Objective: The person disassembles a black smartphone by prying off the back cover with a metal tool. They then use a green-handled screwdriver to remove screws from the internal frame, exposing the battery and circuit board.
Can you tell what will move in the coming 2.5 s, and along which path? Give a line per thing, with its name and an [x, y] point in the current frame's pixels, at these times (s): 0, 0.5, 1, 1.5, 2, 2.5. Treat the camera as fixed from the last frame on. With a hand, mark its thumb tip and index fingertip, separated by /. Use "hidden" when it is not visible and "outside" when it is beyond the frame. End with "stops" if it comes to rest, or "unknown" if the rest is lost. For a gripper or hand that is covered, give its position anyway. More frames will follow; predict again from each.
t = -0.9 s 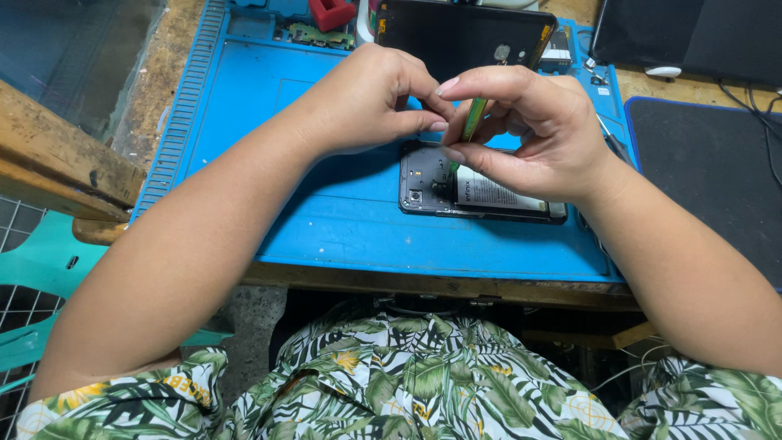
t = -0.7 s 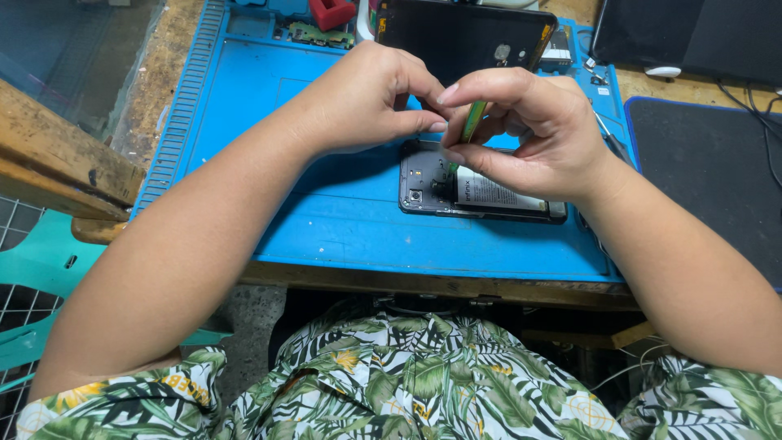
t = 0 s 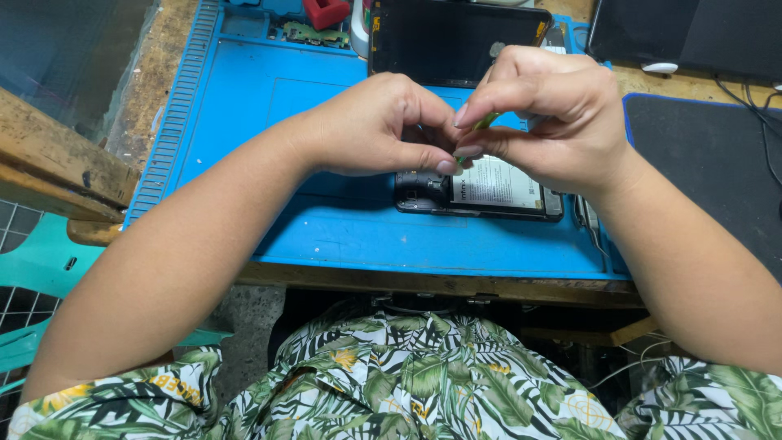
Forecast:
green-handled screwdriver: [475, 136] [475, 138] [469, 146] [465, 148] stops
left hand: [448, 175]/[470, 155] [454, 162]/[477, 149] [457, 181]/[466, 166] [448, 183]/[465, 167] [450, 180]/[472, 164] [447, 188]/[438, 157]
right hand: [466, 147]/[469, 122] [462, 161]/[460, 119] [464, 169]/[458, 129] [469, 163]/[456, 130] [476, 148]/[453, 115] [454, 155]/[436, 122]

